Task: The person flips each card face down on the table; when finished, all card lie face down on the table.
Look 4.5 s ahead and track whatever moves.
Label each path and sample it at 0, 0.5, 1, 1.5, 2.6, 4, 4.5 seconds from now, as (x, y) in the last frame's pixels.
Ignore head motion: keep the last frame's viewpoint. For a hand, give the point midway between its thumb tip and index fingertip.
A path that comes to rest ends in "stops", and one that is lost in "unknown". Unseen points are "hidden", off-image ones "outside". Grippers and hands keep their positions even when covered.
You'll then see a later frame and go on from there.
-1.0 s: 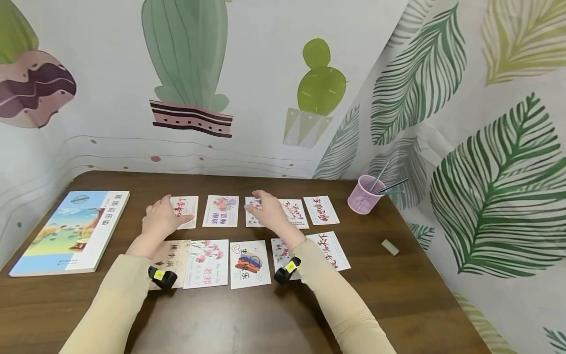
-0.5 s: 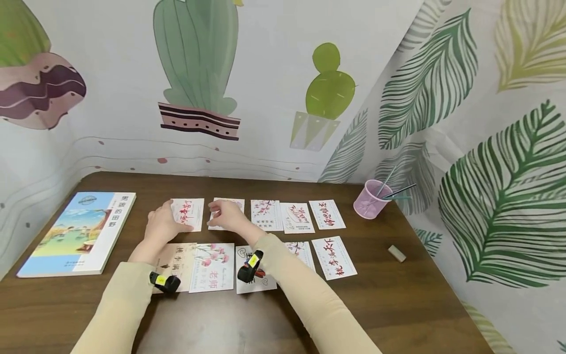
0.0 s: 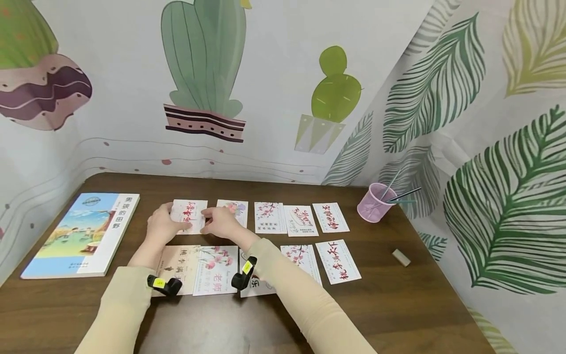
white card with red calligraphy and faint lettering: (188, 216) (187, 216) (184, 200) (187, 206) (186, 217) stops
left hand: (179, 214) (170, 210) (175, 199) (181, 201) (175, 220) (226, 210) (227, 211)
right hand: (200, 222) (201, 221) (180, 199) (196, 200) (204, 213) (239, 214) (238, 215)

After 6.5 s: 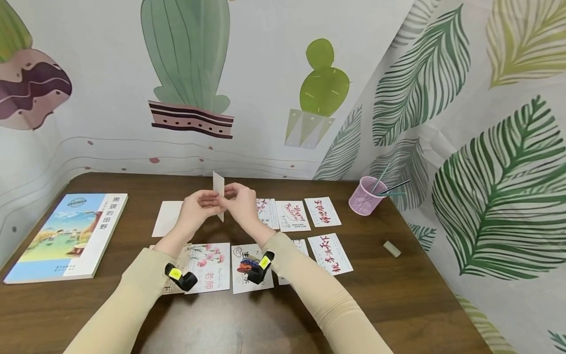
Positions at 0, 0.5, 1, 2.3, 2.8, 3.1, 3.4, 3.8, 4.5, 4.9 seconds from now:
card with pink flowers and purple text: (218, 196) (218, 204) (216, 212) (214, 216) stops
left hand: (221, 200) (204, 198) (203, 210) (234, 208) (252, 206) (256, 209) stops
right hand: (220, 194) (230, 201) (228, 210) (267, 204) (272, 211) (273, 210) (271, 208) (269, 204) (270, 210) (268, 210)

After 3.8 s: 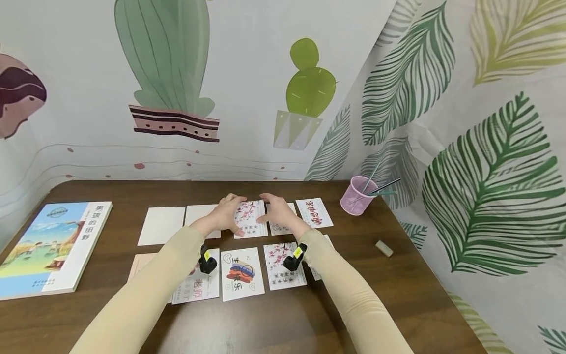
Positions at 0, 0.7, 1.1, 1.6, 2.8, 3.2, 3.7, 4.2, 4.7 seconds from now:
card with plum blossoms and gray text: (250, 218) (250, 217) (250, 215) (249, 203) (246, 204) (243, 210) (239, 215) stops
left hand: (246, 216) (245, 216) (247, 212) (251, 197) (233, 200) (229, 207) (225, 211) (229, 217) (236, 213)
right hand: (259, 207) (260, 213) (258, 213) (254, 202) (259, 202) (256, 207) (253, 212) (253, 214) (270, 210)

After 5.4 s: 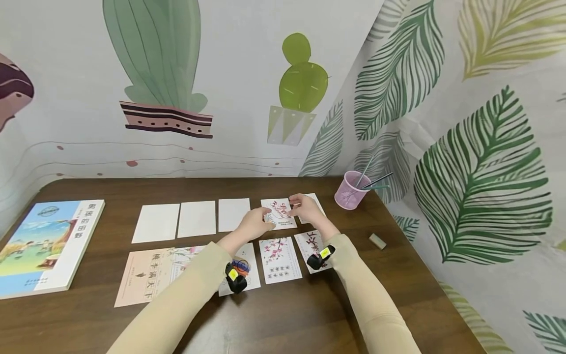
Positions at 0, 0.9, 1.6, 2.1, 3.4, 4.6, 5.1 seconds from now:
card with red script and small black text: (279, 213) (278, 213) (277, 210) (277, 209) (273, 199) (271, 208) (267, 209)
left hand: (274, 218) (272, 221) (273, 223) (273, 223) (277, 197) (257, 205) (253, 202)
right hand: (289, 206) (284, 204) (286, 201) (285, 206) (274, 204) (283, 201) (279, 203)

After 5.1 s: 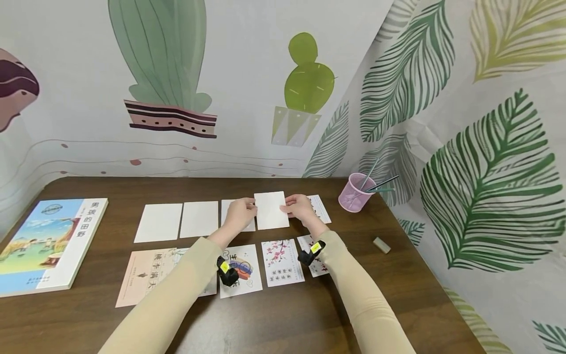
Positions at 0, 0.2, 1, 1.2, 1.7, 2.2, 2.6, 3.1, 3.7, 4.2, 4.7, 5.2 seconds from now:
white card with bold red calligraphy: (313, 209) (313, 209) (313, 209) (313, 209) (313, 209) (312, 209) (310, 210) (312, 210) (312, 209) (301, 198) (295, 197) (293, 196)
left hand: (256, 203) (259, 206) (261, 210) (266, 207) (297, 215) (307, 218) (308, 220) (307, 221) (305, 220) (305, 200) (302, 196) (295, 194)
right hand: (283, 204) (282, 205) (288, 207) (302, 206) (326, 209) (324, 209) (322, 209) (323, 207) (318, 209) (308, 200) (296, 201) (296, 201)

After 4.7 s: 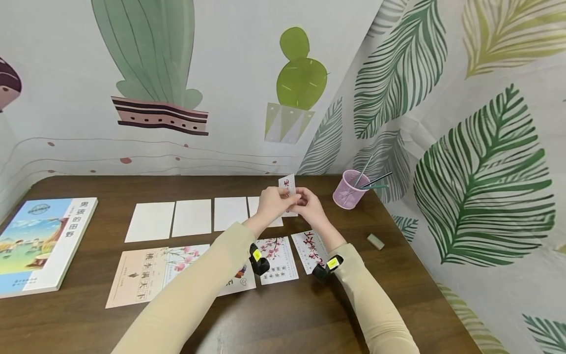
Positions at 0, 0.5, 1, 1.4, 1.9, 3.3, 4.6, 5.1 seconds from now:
white card with bold red calligraphy: (288, 195) (287, 194) (291, 197) (296, 201) (297, 207) stops
left hand: (296, 193) (288, 192) (281, 194) (282, 198) (286, 208) (272, 214) (127, 253) (129, 260)
right hand: (290, 198) (290, 199) (305, 195) (308, 200) (309, 204) (288, 205) (148, 258) (152, 261)

